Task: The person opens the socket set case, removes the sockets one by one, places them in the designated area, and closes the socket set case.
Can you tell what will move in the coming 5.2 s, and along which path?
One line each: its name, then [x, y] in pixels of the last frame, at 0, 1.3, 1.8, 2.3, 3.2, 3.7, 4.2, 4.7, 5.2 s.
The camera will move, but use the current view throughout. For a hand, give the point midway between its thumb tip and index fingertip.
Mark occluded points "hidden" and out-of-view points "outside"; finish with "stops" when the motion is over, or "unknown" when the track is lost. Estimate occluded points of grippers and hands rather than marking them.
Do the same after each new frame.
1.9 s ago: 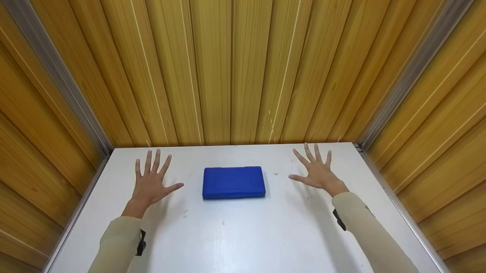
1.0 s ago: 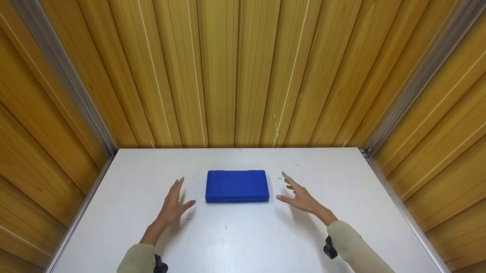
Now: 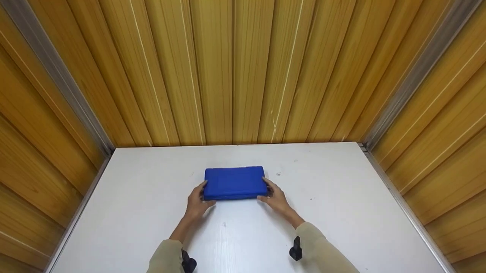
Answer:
left hand: [214, 193] [216, 189] [220, 191] [219, 194] [214, 196] [214, 196] [214, 203] [214, 204] [214, 195]
right hand: [264, 190] [263, 179] [250, 183] [250, 185] [276, 184] [272, 193] [274, 198] [273, 201] [275, 192]

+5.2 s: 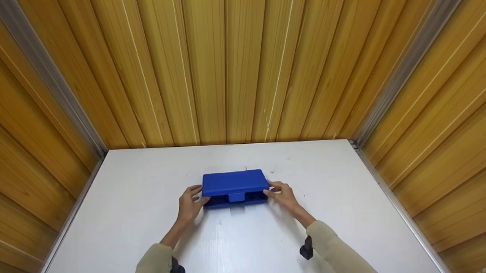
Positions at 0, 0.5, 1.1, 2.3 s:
right hand: [270, 189] [270, 177] [271, 173] [264, 191]

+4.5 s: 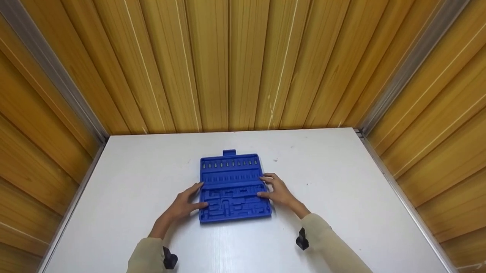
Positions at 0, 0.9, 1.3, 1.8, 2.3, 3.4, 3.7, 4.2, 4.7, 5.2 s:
small metal bit socket: [204, 165] [204, 165] [204, 165] [203, 166] [203, 166] [207, 169] [220, 167] [249, 163] [268, 164] [270, 171]
left hand: [209, 195] [209, 205] stops
right hand: [262, 187] [216, 172] [209, 168] [208, 170] [207, 169] [212, 173] [225, 167] [255, 163] [271, 167] [273, 175]

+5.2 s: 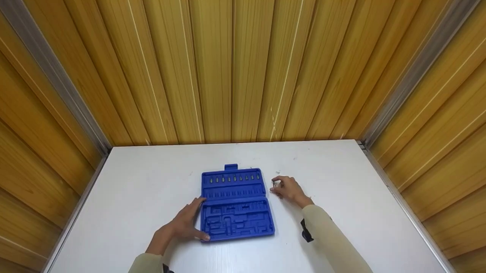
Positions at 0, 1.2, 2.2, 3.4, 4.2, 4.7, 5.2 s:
small metal bit socket: [211, 180] [211, 180] [211, 180] [211, 178] [223, 168] [261, 164] [273, 174]
right hand: [276, 188] [278, 183] [217, 180] [214, 181] [227, 171] [264, 167] [277, 177]

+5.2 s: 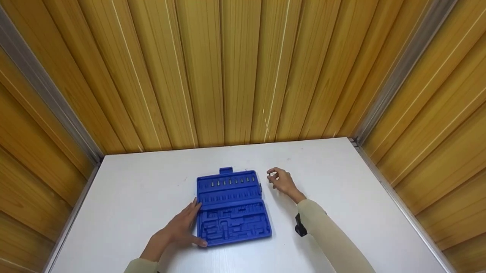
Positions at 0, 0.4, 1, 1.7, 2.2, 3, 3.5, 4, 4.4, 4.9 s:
small metal bit socket: [268, 175] [268, 184] [268, 188] [267, 186] stops
right hand: [272, 178] [272, 187] [271, 191] [271, 188] [260, 178] [219, 186] stops

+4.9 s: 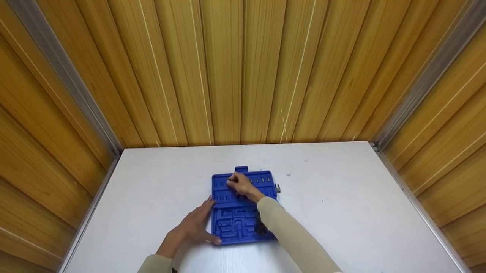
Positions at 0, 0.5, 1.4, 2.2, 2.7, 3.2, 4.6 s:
small metal bit socket: [229, 181] [240, 174] [271, 171] [283, 181] [285, 187] stops
right hand: [232, 185] [246, 177] [274, 173] [286, 184] [288, 191] [286, 189] [239, 183]

